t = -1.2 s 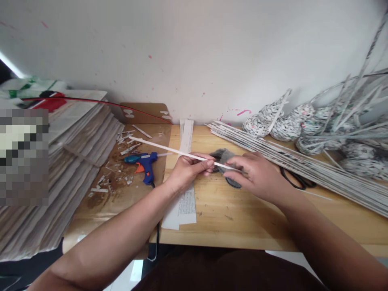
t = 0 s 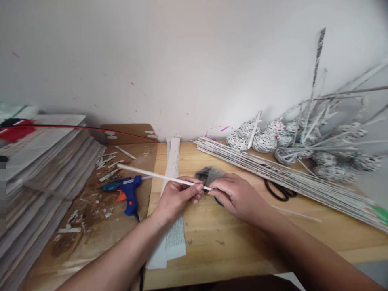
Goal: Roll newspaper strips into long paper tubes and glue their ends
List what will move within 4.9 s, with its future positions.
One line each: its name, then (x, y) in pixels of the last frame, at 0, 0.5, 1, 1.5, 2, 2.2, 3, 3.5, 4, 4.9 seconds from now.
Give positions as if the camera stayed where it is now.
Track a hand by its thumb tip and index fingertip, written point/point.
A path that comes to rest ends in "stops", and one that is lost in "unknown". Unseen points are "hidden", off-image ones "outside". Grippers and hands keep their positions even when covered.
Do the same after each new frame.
long white rolled paper tube: (215, 191) (219, 196) (216, 193) (215, 188) (220, 193) (216, 189) (206, 184) (204, 185) (204, 178) (200, 176)
left hand: (202, 186)/(202, 184) (204, 191)/(204, 188) (205, 192)/(204, 188) (199, 185)/(198, 181) (201, 187)/(200, 183) (203, 190)/(202, 184) (191, 178)/(188, 175) (195, 181)/(191, 176) (183, 172)/(179, 168) (180, 170)/(177, 165)
right hand: (211, 193)/(212, 195) (212, 196)/(216, 203) (213, 196)/(216, 202) (216, 191)/(216, 193) (214, 192)/(212, 194) (212, 191)/(210, 192) (215, 187)/(217, 190) (212, 190)/(211, 190) (217, 184)/(213, 182) (222, 183)/(220, 184)

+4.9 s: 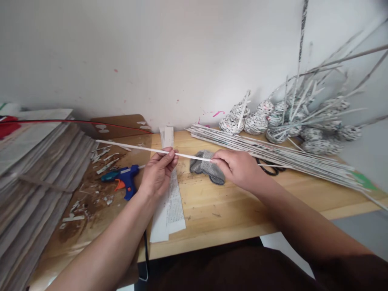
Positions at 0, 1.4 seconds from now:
long white rolled paper tube: (194, 158) (210, 163)
left hand: (174, 153)/(171, 150) (179, 154)/(179, 152)

